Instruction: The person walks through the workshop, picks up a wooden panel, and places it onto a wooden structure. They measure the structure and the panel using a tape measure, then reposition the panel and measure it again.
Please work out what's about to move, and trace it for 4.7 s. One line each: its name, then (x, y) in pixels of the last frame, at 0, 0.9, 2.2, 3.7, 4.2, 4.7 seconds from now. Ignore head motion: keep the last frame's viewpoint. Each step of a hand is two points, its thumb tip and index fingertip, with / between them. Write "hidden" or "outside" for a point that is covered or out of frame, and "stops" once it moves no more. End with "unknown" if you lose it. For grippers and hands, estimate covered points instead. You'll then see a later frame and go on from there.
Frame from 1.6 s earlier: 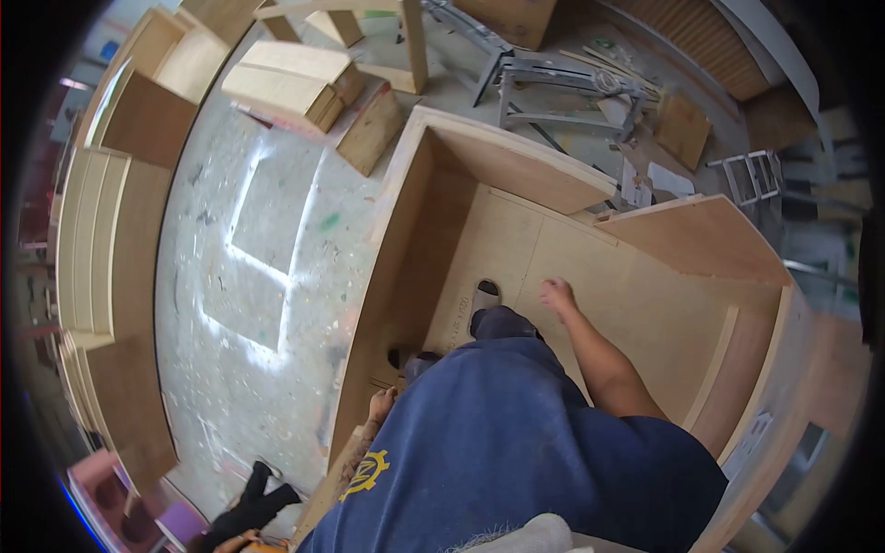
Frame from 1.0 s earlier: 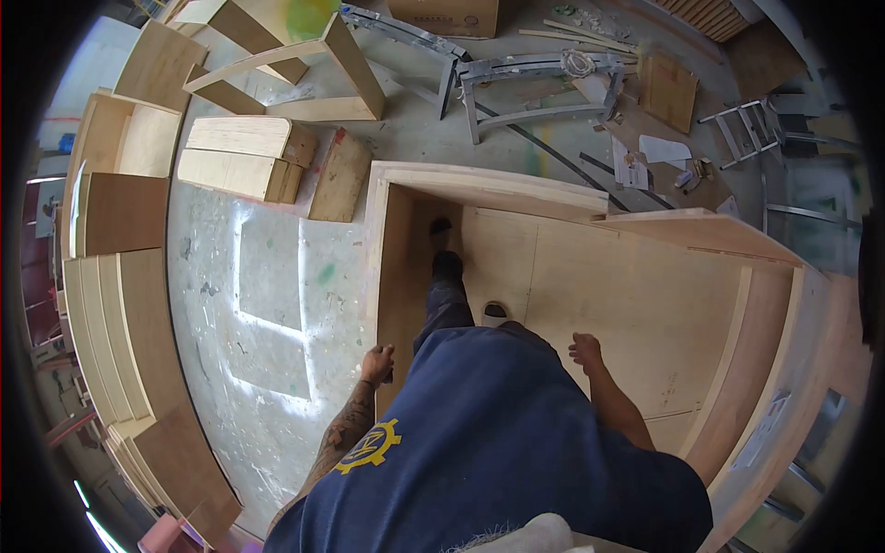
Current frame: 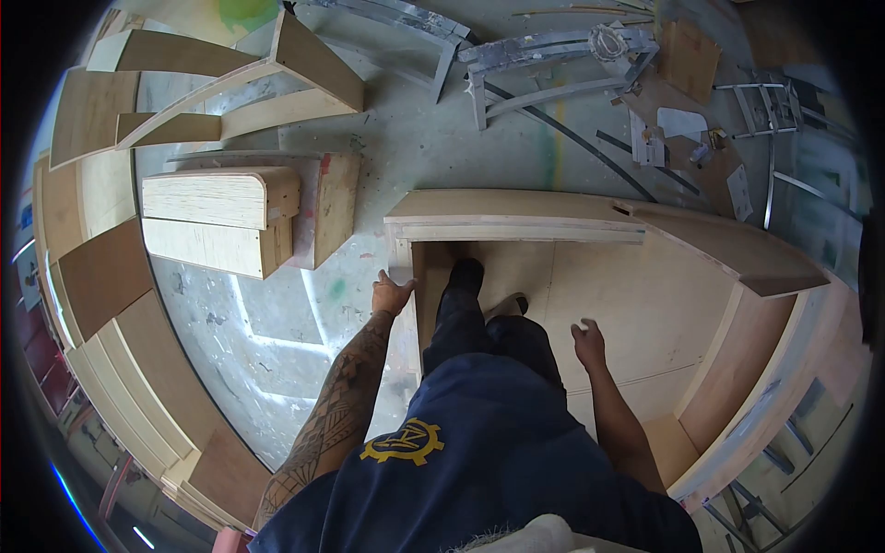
small dark-handled screwdriver: (380, 331) (368, 306) stops
left hand: (415, 278)/(380, 269) (415, 285)/(391, 283) stops
right hand: (573, 321)/(583, 313) (537, 238)/(534, 209) stops

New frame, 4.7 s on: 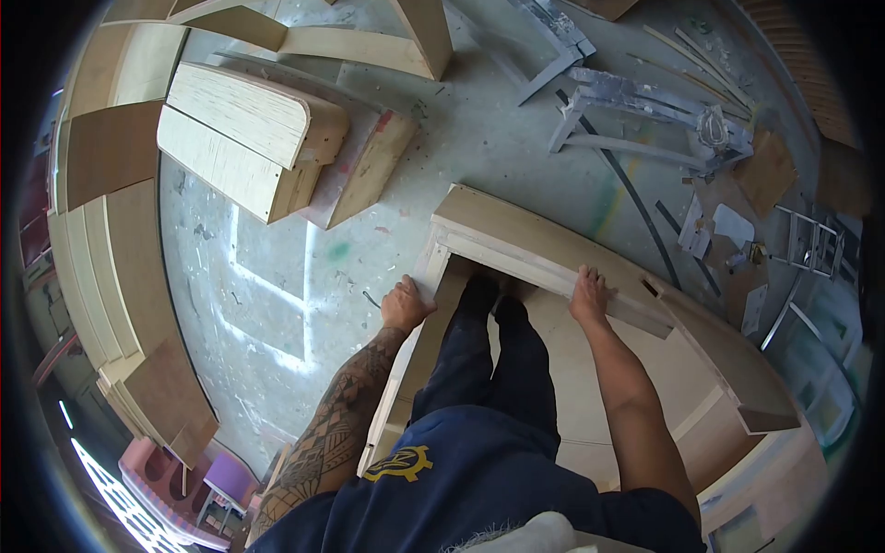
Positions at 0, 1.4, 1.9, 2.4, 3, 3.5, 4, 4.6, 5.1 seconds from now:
right hand: (579, 297)/(585, 271) (577, 297)/(586, 268) (578, 296)/(586, 267) (564, 294)/(577, 262) (572, 272)/(577, 267) (573, 277)/(577, 266) (569, 285)/(576, 264) stops

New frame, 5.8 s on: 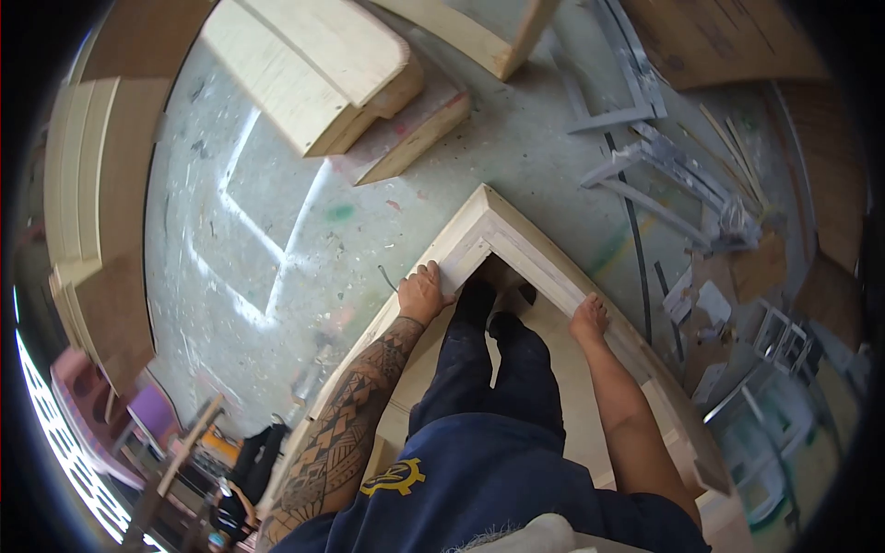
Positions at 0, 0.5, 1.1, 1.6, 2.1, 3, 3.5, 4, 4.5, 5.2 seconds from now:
small dark-handled screwdriver: (389, 281) hidden hidden (503, 463) (445, 478) (390, 506) (380, 511) hidden hidden hidden
left hand: (451, 295)/(428, 269) (411, 342)/(386, 339) (498, 413)/(502, 420) (479, 450)/(488, 451) (420, 473)/(428, 470) (372, 498)/(379, 495) (364, 500)/(371, 498) (368, 493)/(372, 490) (404, 495)/(409, 491) (442, 504)/(443, 496)
right hand: (574, 315)/(591, 296) (559, 271)/(572, 247) (521, 237)/(526, 225) (452, 305)/(459, 297) (386, 365)/(388, 347) (280, 409)/(283, 395) (365, 450)/(372, 439) (369, 448)/(376, 436) (378, 403)/(385, 394) (372, 423)/(374, 414)

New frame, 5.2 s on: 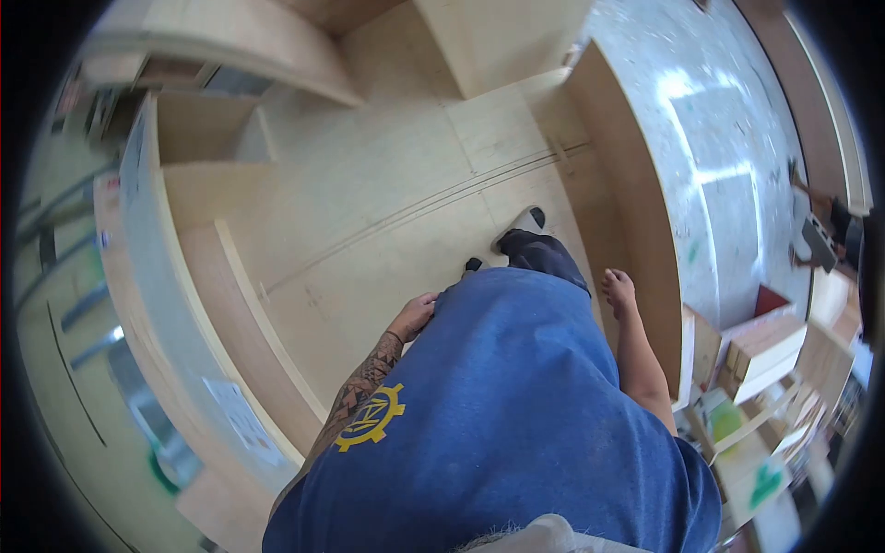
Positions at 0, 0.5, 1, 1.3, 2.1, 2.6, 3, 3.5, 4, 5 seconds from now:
small dark-handled screwdriver: hidden (425, 390) (416, 366) (389, 353) (334, 357) (314, 323) (318, 322) (316, 296) (320, 318) (328, 357)
left hand: (443, 300)/(447, 296) (423, 371)/(430, 368) (411, 347)/(414, 350) (376, 329)/(383, 332) (327, 325)/(332, 328) (311, 292)/(316, 294) (319, 291)/(324, 294) (319, 273)/(323, 274) (323, 282)/(327, 281) (309, 334)/(314, 334)
right hand: (606, 266)/(606, 266) (546, 262)/(552, 259) (521, 222)/(528, 225) (498, 174)/(507, 176) (434, 213)/(447, 210) (450, 246)/(465, 244) (458, 242)/(473, 242) (329, 168)/(338, 174) (97, 295)/(100, 281) (103, 371)/(108, 373)

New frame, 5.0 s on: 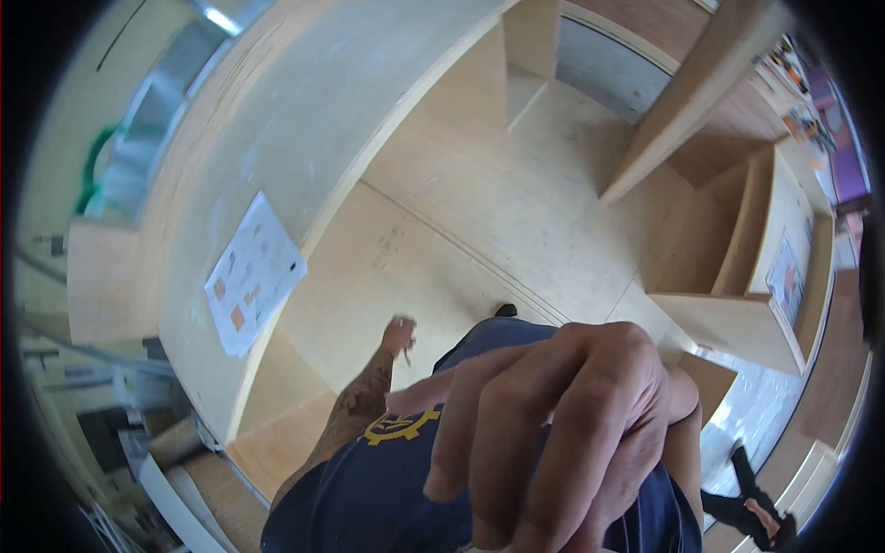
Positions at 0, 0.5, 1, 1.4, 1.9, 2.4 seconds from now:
small dark-handled screwdriver: (407, 353) (503, 337) (623, 309) (680, 377) (664, 375) hidden
left hand: (414, 317)/(412, 316) (461, 306)/(457, 304) (650, 284)/(646, 275) (699, 366)/(707, 341) (558, 285)/(543, 283) (550, 162)/(540, 160)
right hand: (598, 548)/(527, 519) (750, 473)/(743, 452) (692, 360)/(684, 353) (703, 364)/(692, 358) (680, 359)/(669, 363) (648, 266)/(643, 276)

